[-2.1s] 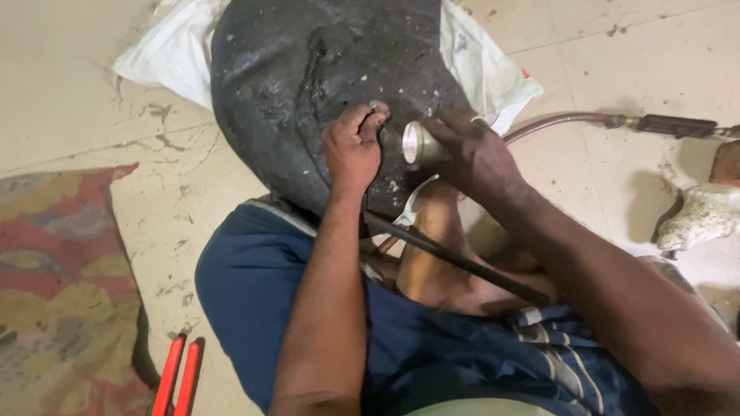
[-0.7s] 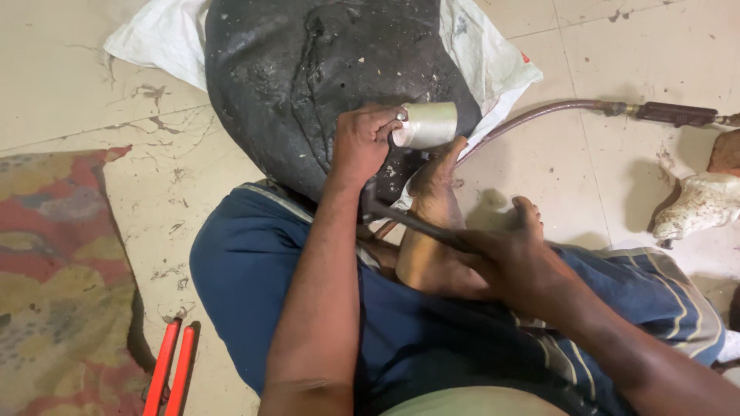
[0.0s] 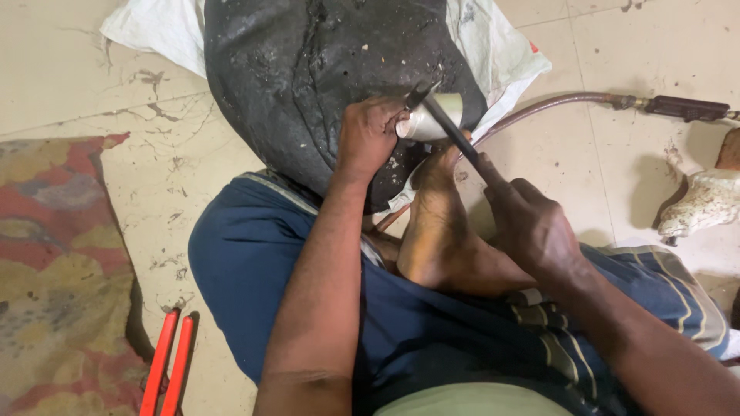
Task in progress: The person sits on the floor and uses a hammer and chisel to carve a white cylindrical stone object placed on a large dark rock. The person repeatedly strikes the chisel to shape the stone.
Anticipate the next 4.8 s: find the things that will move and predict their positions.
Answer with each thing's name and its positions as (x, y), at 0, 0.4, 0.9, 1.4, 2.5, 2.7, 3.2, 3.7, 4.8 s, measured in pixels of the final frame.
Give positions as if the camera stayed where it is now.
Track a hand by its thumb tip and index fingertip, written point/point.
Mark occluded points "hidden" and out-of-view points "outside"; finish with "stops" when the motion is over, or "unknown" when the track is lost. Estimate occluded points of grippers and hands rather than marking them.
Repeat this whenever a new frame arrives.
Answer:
black hammer: (457, 139) (515, 115) (462, 144) (544, 86) (461, 135) (526, 98) (560, 102) (491, 132) (457, 237)
small metal chisel: (404, 110) (402, 112) (402, 117) (409, 103) (402, 112) (401, 103) (408, 107) (405, 108) (385, 90)
left hand: (402, 111)/(409, 98) (403, 115)/(408, 105) (407, 113)/(406, 106) (407, 115)/(405, 110) (408, 115)/(402, 112) (400, 105)/(398, 100) (401, 114)/(404, 106) (408, 107)/(406, 98) (386, 98)/(394, 91)
right hand: (500, 205)/(492, 158) (513, 193)/(522, 167) (512, 189)/(511, 175) (536, 170)/(546, 133) (499, 194)/(495, 167) (527, 176)/(546, 137) (529, 182)/(525, 166) (515, 177)/(509, 163) (445, 146)/(443, 88)

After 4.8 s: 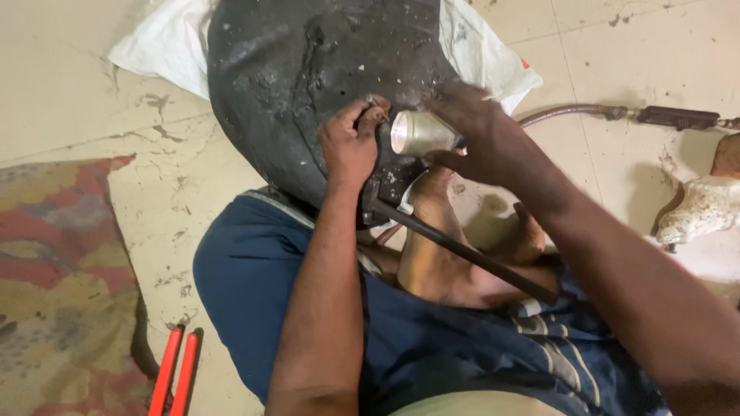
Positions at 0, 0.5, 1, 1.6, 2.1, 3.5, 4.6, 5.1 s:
black hammer: (449, 244) (449, 244) (428, 235) (505, 142) (523, 106) (493, 106) (478, 142) (482, 101)
small metal chisel: (371, 103) (373, 105) (394, 117) (400, 121) (399, 120) (394, 113) (397, 125) (399, 117)
left hand: (373, 111)/(380, 103) (379, 110)/(382, 103) (393, 121)/(395, 109) (393, 123)/(399, 114) (396, 128)/(397, 124) (394, 113)/(387, 123) (400, 129)/(392, 135) (399, 126)/(391, 136)
right hand: (431, 155)/(426, 100) (415, 158)/(422, 106) (443, 269)/(433, 232) (539, 198)/(545, 151) (509, 182)/(510, 162) (510, 166)/(516, 126) (493, 181)/(493, 158) (491, 176)/(490, 161)

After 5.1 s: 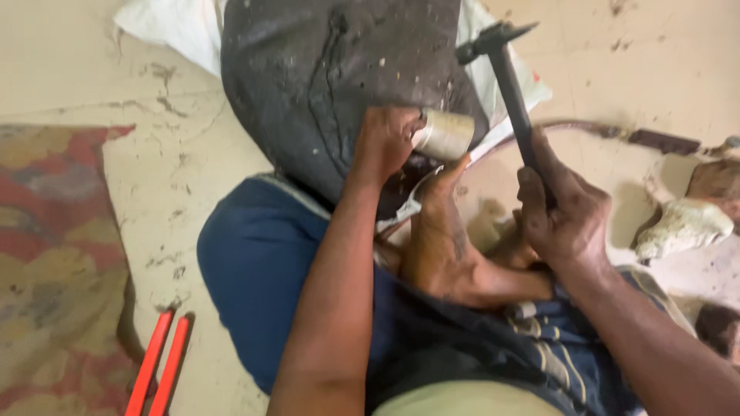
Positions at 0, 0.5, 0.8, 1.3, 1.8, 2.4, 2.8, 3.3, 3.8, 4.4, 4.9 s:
white cylindrical stone piece: (444, 134) (444, 134) (444, 137) (439, 138) (461, 137) stops
black hammer: (517, 112) (441, 228) (458, 238) (458, 238) (458, 238) (513, 154) (530, 153) (542, 123) (480, 155) (482, 154) (513, 152)
small metal chisel: (421, 119) (385, 95) (392, 97) (393, 98) (423, 123) (424, 126) (421, 125) (423, 120) (420, 132) (417, 131) (422, 124)
left hand: (420, 128)/(411, 137) (391, 97)/(394, 95) (396, 106)/(398, 99) (396, 105)/(399, 101) (420, 126)/(425, 116) (417, 128)/(426, 118) (407, 135)/(420, 126) (413, 133)/(420, 126) (424, 127)/(426, 118) (422, 126)/(416, 126) (423, 125)/(415, 129)
right hand: (512, 185)/(511, 171) (466, 236)/(463, 229) (440, 165)/(433, 111) (430, 167)/(444, 120) (453, 208)/(465, 175) (527, 213)/(539, 177) (499, 218)/(507, 188) (538, 192)/(532, 192) (510, 218)/(511, 194) (513, 214)/(516, 186) (522, 202)/(523, 163)

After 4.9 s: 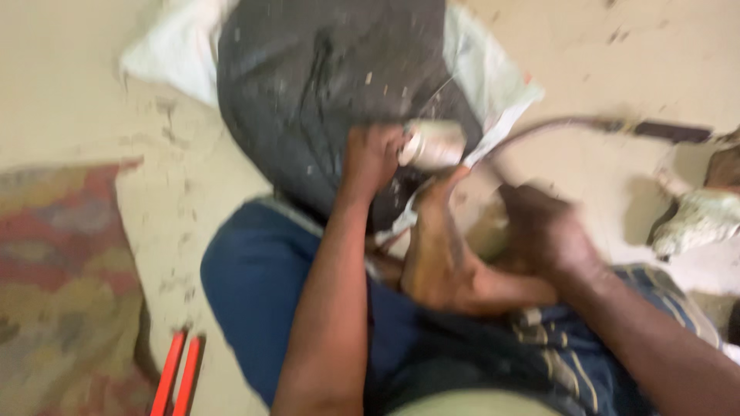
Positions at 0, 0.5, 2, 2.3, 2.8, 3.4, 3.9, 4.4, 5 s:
black hammer: (488, 156) (510, 125) (478, 182) (472, 181) (469, 188) (448, 231) (448, 231) (458, 241) (477, 160)
small metal chisel: (406, 135) (407, 114) (404, 142) (403, 144) (372, 104) (372, 112) (389, 113) (408, 131) (407, 126)
left hand: (406, 136)/(400, 140) (403, 132)/(403, 125) (406, 140)/(403, 141) (406, 140)/(398, 142) (371, 107)/(379, 115) (379, 121)/(380, 115) (396, 126)/(396, 117) (404, 133)/(411, 121) (404, 130)/(411, 120)
right hand: (504, 204)/(501, 166) (517, 202)/(529, 160) (507, 204)/(503, 186) (505, 208)/(500, 178) (489, 246)/(482, 209) (431, 181)/(424, 123) (421, 176)/(428, 112) (481, 271)/(477, 240) (501, 217)/(499, 172)

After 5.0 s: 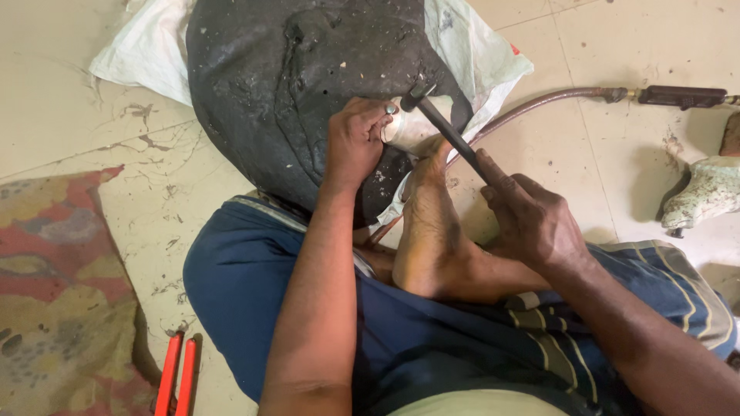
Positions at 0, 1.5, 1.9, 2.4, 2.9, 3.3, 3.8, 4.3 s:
black hammer: (458, 142) (508, 97) (442, 141) (487, 116) (453, 135) (489, 122) (453, 141) (479, 141)
small metal chisel: (390, 111) (391, 108) (387, 127) (388, 117) (388, 122) (392, 122) stops
left hand: (387, 115)/(392, 104) (386, 125)/(385, 121) (386, 121)/(387, 116) (378, 129)/(385, 122) (380, 126)/(391, 114) (385, 130)/(388, 131) (390, 121)/(393, 117) (388, 133)/(390, 132)
right hand: (490, 201)/(483, 153) (505, 189)/(499, 172) (494, 191)/(480, 161) (513, 179)/(514, 137) (494, 182)/(487, 151) (509, 187)/(505, 143) (497, 196)/(489, 158) (501, 198)/(498, 158)

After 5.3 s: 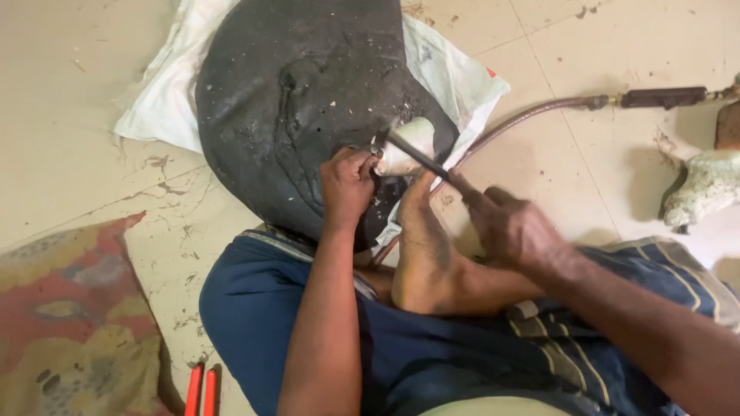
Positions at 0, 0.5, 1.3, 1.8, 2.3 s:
black hammer: (429, 164) (440, 212) (431, 251) (415, 243) (462, 141)
small metal chisel: (376, 154) (339, 130) (336, 126) (370, 141) (370, 140)
left hand: (370, 146)/(373, 138) (340, 132)/(346, 129) (348, 136)/(351, 129) (373, 145)/(374, 132) (371, 141)/(368, 133)
right hand: (482, 212)/(464, 177) (470, 243)/(450, 210) (394, 181)/(386, 126) (421, 271)/(416, 227) (484, 194)/(482, 153)

